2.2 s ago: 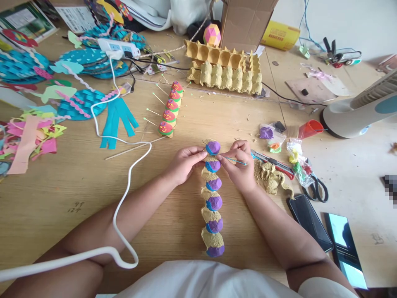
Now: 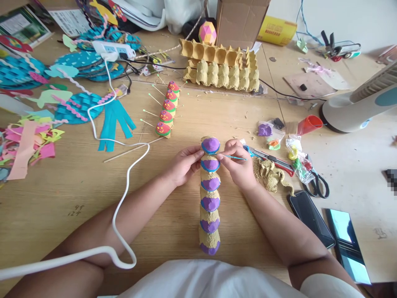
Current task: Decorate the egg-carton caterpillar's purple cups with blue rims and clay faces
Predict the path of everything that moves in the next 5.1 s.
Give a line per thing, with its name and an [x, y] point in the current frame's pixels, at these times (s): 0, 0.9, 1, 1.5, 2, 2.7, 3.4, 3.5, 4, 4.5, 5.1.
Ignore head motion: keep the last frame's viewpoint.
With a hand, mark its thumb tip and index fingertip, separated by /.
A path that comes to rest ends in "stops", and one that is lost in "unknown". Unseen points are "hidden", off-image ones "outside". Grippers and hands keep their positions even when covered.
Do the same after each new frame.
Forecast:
thin blue sculpting tool: [232, 156] [231, 155] [233, 157] [233, 154] [233, 153] [233, 153] [233, 152] [232, 153] [235, 150] [235, 149] [233, 154]
right hand: [217, 155]/[222, 158] [217, 154]/[222, 157] [218, 155]/[223, 158] [218, 155]/[223, 157] [219, 154]/[223, 155] [220, 154]/[224, 156] [222, 153]/[225, 155] [222, 154]/[225, 155] [223, 151]/[226, 153] [224, 149]/[228, 151] [219, 153]/[225, 156]

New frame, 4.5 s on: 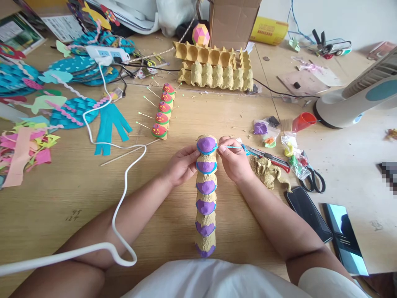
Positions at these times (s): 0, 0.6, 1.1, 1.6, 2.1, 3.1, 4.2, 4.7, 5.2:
thin blue sculpting tool: [230, 147] [229, 153] [225, 153] [225, 156] [225, 156] [225, 154] [229, 155] [229, 152] [229, 151]
right hand: [220, 148]/[223, 150] [215, 153]/[221, 155] [210, 154]/[214, 155] [209, 154]/[212, 157] [211, 153]/[214, 156] [210, 152]/[216, 155] [213, 153]/[218, 156] [214, 151]/[219, 154] [215, 150]/[220, 153]

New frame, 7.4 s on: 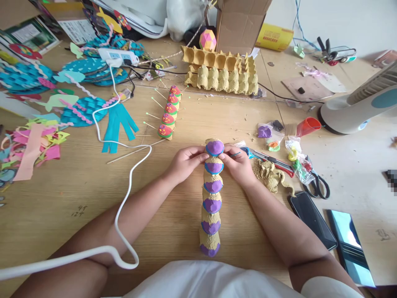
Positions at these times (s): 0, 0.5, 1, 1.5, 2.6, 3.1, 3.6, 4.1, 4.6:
right hand: [218, 154]/[218, 155] [215, 157]/[216, 158] [215, 158]/[215, 156] [219, 157]/[215, 154] [221, 155]/[218, 157] [223, 154]/[220, 158] [224, 152]/[225, 161] stops

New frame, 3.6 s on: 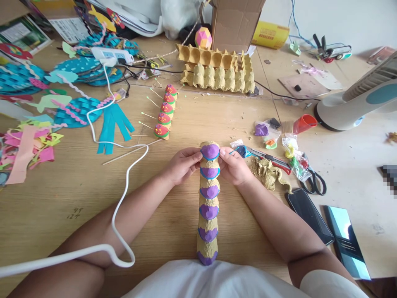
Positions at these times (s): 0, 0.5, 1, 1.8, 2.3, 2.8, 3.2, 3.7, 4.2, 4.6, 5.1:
egg-carton caterpillar with purple cups: [209, 203] [208, 202] [207, 203] [208, 201] [208, 198] stops
right hand: [221, 150]/[222, 159] [219, 150]/[221, 159] [218, 150]/[219, 159] [210, 160]/[209, 158] [211, 155]/[211, 155] [230, 144]/[224, 147] [235, 145]/[228, 153] [216, 151]/[218, 154] [214, 154]/[215, 154] [216, 155]/[219, 157] [215, 153]/[219, 156]

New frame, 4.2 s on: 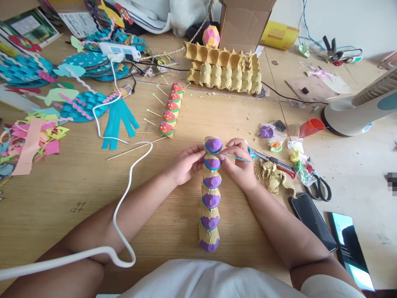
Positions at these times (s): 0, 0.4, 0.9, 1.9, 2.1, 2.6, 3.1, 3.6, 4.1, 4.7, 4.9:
right hand: [219, 155]/[220, 155] [221, 156]/[223, 158] [220, 154]/[224, 156] [221, 154]/[224, 156] [222, 154]/[225, 157] [220, 156]/[222, 158] [219, 157]/[221, 159] [220, 156]/[222, 160] [228, 151]/[231, 155] [223, 152]/[223, 154] [223, 152]/[223, 154]

